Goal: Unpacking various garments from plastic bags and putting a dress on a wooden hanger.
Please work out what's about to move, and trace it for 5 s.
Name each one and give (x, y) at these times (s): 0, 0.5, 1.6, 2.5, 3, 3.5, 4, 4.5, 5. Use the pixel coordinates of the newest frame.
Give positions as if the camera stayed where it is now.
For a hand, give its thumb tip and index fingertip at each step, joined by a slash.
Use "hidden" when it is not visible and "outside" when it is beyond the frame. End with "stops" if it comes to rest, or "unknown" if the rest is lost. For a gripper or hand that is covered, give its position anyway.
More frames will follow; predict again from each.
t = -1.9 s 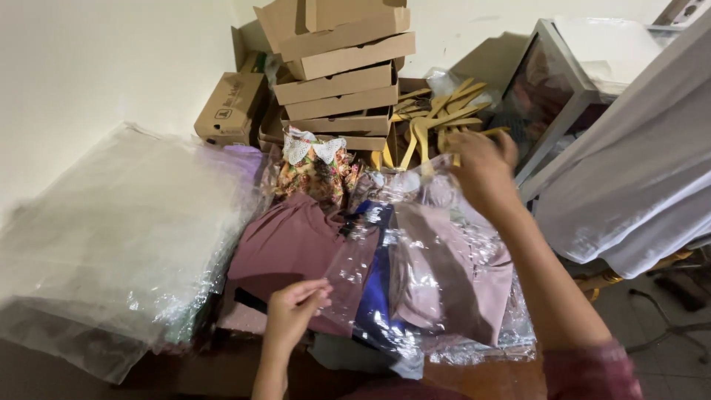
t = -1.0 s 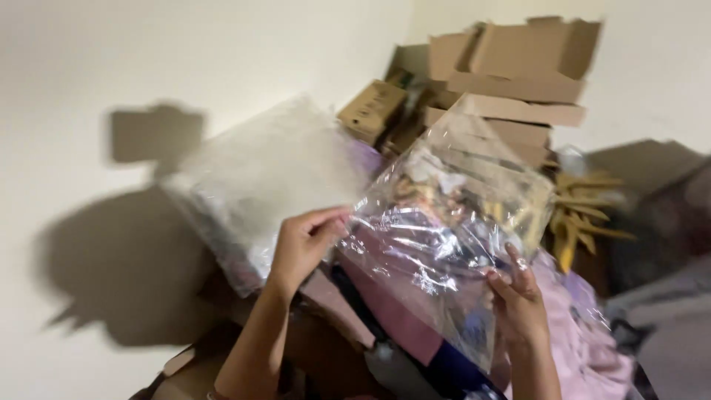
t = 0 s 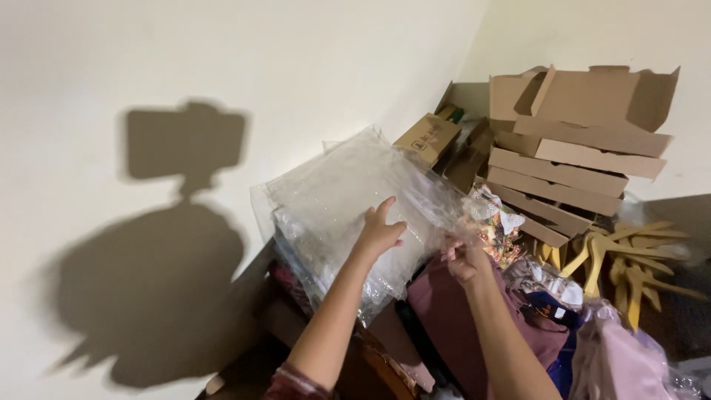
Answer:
clear plastic bag: (544, 283) (544, 283) (544, 283) (544, 283) (516, 303) (533, 294) (676, 265) (657, 373) (598, 390)
pink rose-print garment: (544, 283) (544, 283) (544, 283) (544, 283) (517, 303) (535, 294) (693, 271) (682, 386) outside
plain pink satin dress: (617, 361) (617, 361) (617, 361) outside outside outside outside outside outside
left hand: (403, 223)/(391, 198) (323, 224)/(305, 202) outside outside/(640, 363) (639, 395)/(622, 357) (635, 392)/(623, 356) (636, 394)/(632, 357) (576, 366)/(564, 337) (472, 354)/(480, 336)
right hand: (457, 230)/(459, 230) (435, 227)/(430, 227) outside/(655, 388) (644, 372)/(619, 351) (540, 299)/(565, 307) (555, 300)/(550, 302) outside outside outside

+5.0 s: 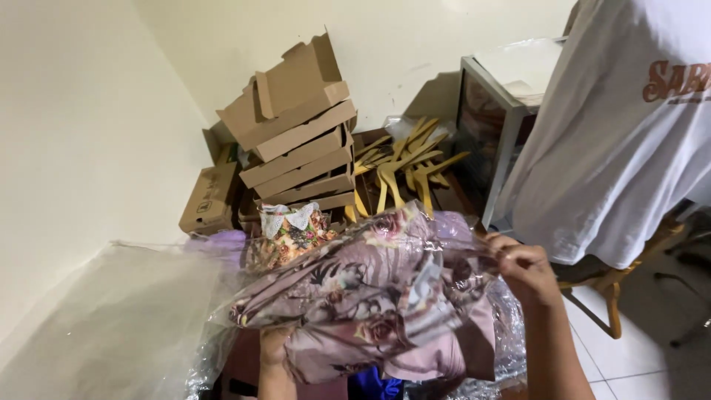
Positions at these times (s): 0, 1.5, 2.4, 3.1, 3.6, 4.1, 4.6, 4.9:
clear plastic bag: (361, 291) (357, 274) (259, 196) (264, 219) (317, 205) (298, 240) (321, 261) (318, 283)
pink rose-print garment: (361, 294) (381, 269) (312, 287) (288, 328) stops
left hand: (295, 337)/(297, 316) (232, 289)/(249, 264) (71, 371)/(72, 332) (152, 330)/(168, 292) (296, 323)/(295, 298) (270, 344)/(263, 320) (325, 325)/(324, 301) (244, 305)/(251, 291)
right hand: (501, 273)/(497, 278) (468, 235)/(460, 230) (335, 240)/(322, 210) (352, 218)/(337, 214) (423, 180)/(412, 179) (423, 197)/(404, 196) (350, 335)/(353, 343) (374, 347)/(374, 354)

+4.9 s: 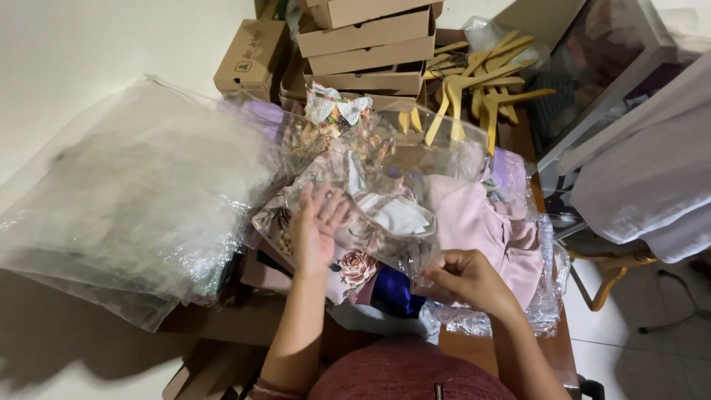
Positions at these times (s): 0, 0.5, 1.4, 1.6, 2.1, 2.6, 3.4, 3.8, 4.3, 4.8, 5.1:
clear plastic bag: (383, 194) (383, 224) (335, 190) (324, 156) (277, 172) (260, 160) (137, 186) (161, 180) (169, 186) (169, 186) hidden
left hand: (305, 196)/(310, 183) (286, 201)/(308, 184) (180, 229)/(212, 199) (179, 224)/(208, 191) (134, 226)/(154, 212) (151, 171)/(159, 167) (98, 229)/(28, 230) (128, 238)/(69, 237) (123, 248)/(52, 236) (407, 203)/(418, 165) (510, 188)/(517, 172)
right hand: (429, 274)/(428, 280) (443, 228)/(439, 228) (486, 89)/(493, 79) (421, 213)/(399, 209) (341, 167)/(338, 170) (324, 163)/(317, 166) (159, 177)/(182, 121) (139, 220)/(146, 176) (231, 244)/(223, 210) (448, 236)/(458, 193) (451, 224)/(451, 200)

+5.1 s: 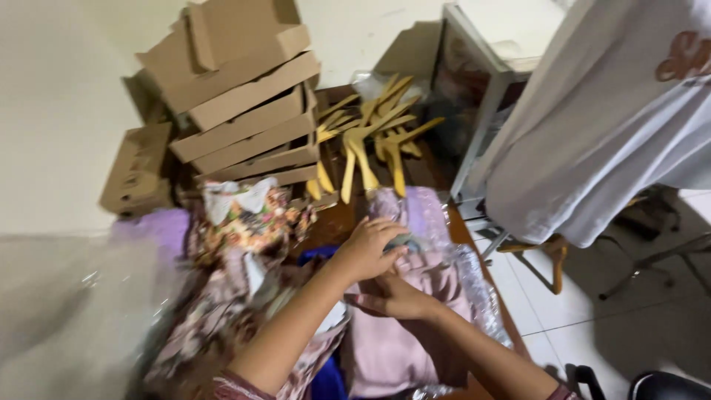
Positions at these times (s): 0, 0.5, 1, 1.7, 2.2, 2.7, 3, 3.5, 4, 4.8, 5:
plain pink satin dress: (405, 333) (405, 333) (405, 333) (405, 333) (405, 333) (400, 314) (384, 306) (386, 300) (408, 277) (412, 300) (406, 291)
wooden hanger: (392, 142) (392, 142) (396, 147) (513, 205) (450, 229) (465, 191) (446, 180) (421, 187) (526, 92) (455, 133) (502, 170)
left hand: (403, 250)/(406, 231) (425, 271)/(422, 239) (411, 258)/(414, 234) (393, 254)/(396, 252) (428, 351)/(425, 347) (433, 344)/(427, 335) (411, 337)/(411, 337) (409, 338)/(415, 332) (427, 352)/(423, 342) (386, 304)/(379, 261) (341, 228)/(344, 228)
right hand: (358, 302)/(355, 272) (415, 191)/(414, 189) (399, 183)/(412, 166) (496, 289)/(495, 292) (434, 325)/(431, 306) (433, 320)/(453, 322) (414, 322)/(440, 330) (411, 335)/(430, 329) (455, 280)/(495, 282) (431, 318)/(436, 292) (482, 324)/(490, 322)

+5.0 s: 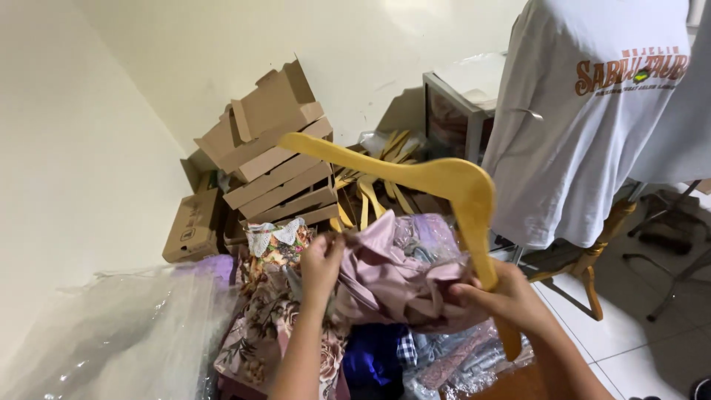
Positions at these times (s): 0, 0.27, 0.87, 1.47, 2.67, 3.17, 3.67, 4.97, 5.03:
plain pink satin dress: (400, 280) (412, 278) (401, 262) (410, 256) (410, 272) (414, 258) (409, 254) (378, 254) (375, 254)
wooden hanger: (464, 183) (519, 224) (455, 285) (502, 252) (487, 255) (471, 216) (419, 184) (381, 181) (385, 189)
left hand: (346, 240)/(349, 241) (357, 244)/(359, 234) (327, 215)/(330, 203) (315, 210)/(313, 171) (330, 226)/(363, 210) (315, 234)/(351, 196) (309, 234)/(323, 198) (317, 231)/(331, 198) (316, 233)/(332, 201)
right hand: (456, 291)/(464, 291) (505, 308)/(513, 317) (522, 354)/(514, 335) (517, 317)/(516, 312) (483, 268)/(476, 262) (529, 264)/(521, 252) (554, 238)/(538, 238) (498, 229)/(496, 217) (500, 222)/(492, 216)

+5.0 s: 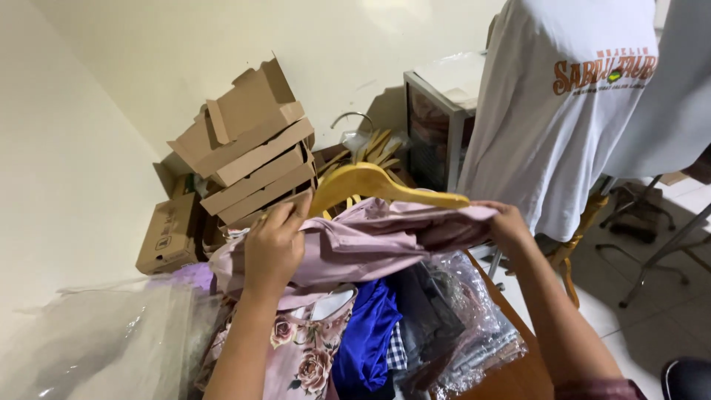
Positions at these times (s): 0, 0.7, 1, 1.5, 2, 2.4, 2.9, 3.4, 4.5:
plain pink satin dress: (355, 247) (357, 244) (383, 245) (363, 249) (372, 261) (371, 248) (372, 256) (378, 273) (377, 234)
wooden hanger: (361, 179) (341, 186) (361, 204) (328, 164) (398, 164) (435, 146) (418, 166) (405, 183) (475, 163)
left hand: (291, 227)/(305, 193) (278, 231)/(286, 205) (298, 231)/(320, 205) (270, 212)/(275, 179) (257, 186)/(270, 172) (282, 177)/(278, 154) (277, 172)/(296, 169) (335, 204)/(327, 207) (315, 313)/(303, 295)
right hand: (480, 210)/(472, 205) (482, 202)/(476, 194) (535, 183)/(535, 180) (459, 208)/(466, 203) (458, 214)/(457, 188) (474, 216)/(480, 193) (473, 229)/(468, 203) (480, 223)/(479, 213) (483, 245)/(484, 240)

